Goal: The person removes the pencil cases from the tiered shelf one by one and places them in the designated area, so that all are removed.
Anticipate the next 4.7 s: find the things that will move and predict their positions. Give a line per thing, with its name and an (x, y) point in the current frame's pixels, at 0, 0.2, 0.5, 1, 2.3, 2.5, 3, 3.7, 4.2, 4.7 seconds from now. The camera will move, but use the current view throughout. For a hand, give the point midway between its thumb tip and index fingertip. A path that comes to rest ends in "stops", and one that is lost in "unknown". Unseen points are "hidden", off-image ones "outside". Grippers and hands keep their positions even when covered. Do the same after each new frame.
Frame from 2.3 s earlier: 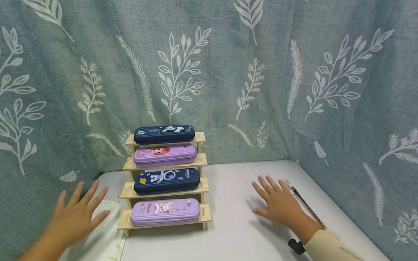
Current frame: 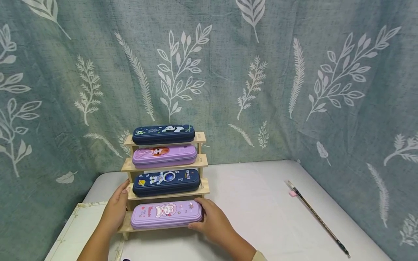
light purple bunny pencil case: (167, 214) (168, 216) (172, 217) (182, 221) (226, 222) (234, 222) (251, 212) (250, 202) (245, 192) (242, 184)
right hand: (197, 208) (198, 208) (202, 208) (212, 211) (254, 217) (261, 216) (275, 213) (271, 200) (266, 190) (263, 181)

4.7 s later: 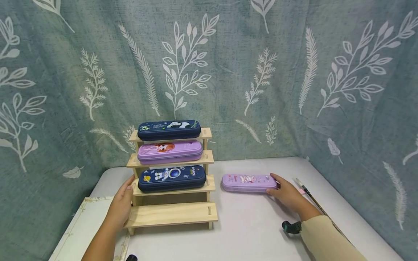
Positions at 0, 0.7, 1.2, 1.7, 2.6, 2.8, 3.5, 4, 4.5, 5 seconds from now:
right hand: (270, 179) (271, 177) (273, 178) (276, 177) (246, 176) (234, 179) (208, 179) (200, 175) stops

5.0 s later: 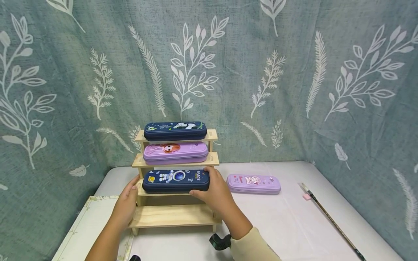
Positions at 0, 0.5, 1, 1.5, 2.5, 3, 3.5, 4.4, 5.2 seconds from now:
navy astronaut pencil case: (176, 180) (177, 181) (178, 187) (183, 190) (206, 191) (217, 187) (230, 187) (253, 183) (253, 198)
right hand: (202, 176) (203, 179) (205, 184) (209, 185) (231, 188) (241, 186) (254, 186) (273, 183) (272, 196)

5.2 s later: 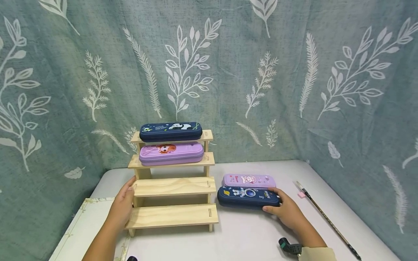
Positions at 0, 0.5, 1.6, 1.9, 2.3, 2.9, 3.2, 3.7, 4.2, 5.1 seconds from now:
right hand: (268, 195) (269, 195) (271, 192) (274, 191) (274, 192) (264, 181) (243, 171) (217, 161) (198, 151) (193, 152)

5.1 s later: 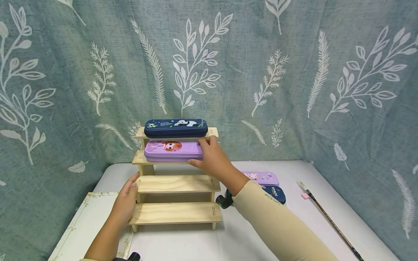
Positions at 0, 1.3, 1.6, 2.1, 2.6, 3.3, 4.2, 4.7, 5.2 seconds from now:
purple pencil case with red-haired girl: (176, 151) (181, 159) (182, 162) (186, 167) (196, 174) (210, 182) (231, 186) (241, 187) (250, 188)
right hand: (198, 150) (205, 158) (207, 161) (210, 166) (220, 173) (234, 182) (253, 187) (262, 188) (270, 189)

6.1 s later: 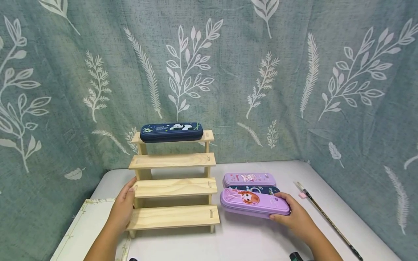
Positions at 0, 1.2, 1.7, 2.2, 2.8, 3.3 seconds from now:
purple pencil case with red-haired girl: (255, 202) (256, 214) (256, 214) (257, 214) stops
right hand: (273, 201) (273, 210) (274, 210) (274, 211) stops

